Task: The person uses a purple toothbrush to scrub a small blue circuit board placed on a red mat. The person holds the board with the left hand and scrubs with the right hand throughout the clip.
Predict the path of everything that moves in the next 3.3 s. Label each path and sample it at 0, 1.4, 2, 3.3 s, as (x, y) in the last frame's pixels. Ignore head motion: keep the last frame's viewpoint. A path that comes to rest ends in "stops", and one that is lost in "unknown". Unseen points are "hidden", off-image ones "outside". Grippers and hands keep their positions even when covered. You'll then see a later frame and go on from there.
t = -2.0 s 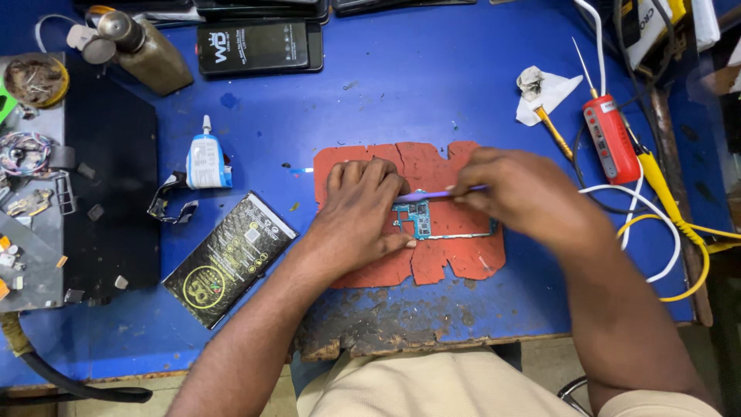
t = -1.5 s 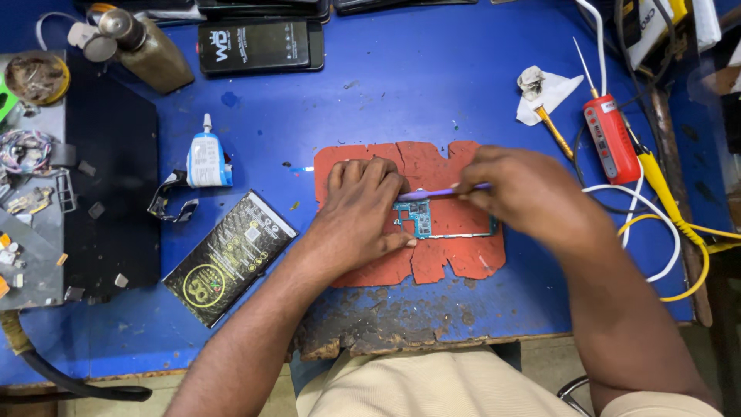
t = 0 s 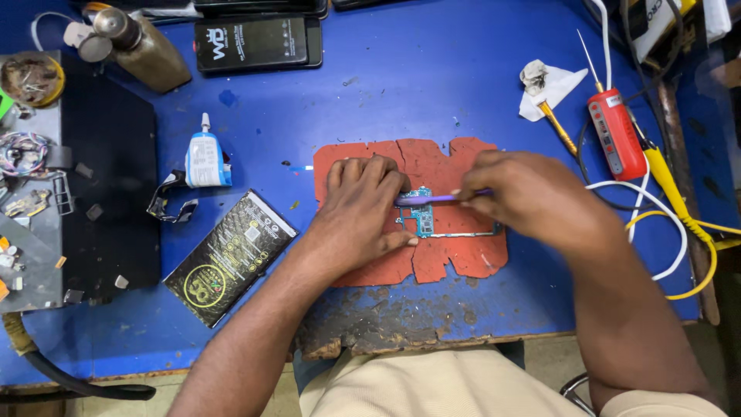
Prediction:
purple toothbrush: (443, 198) (463, 200) (449, 205) (445, 209)

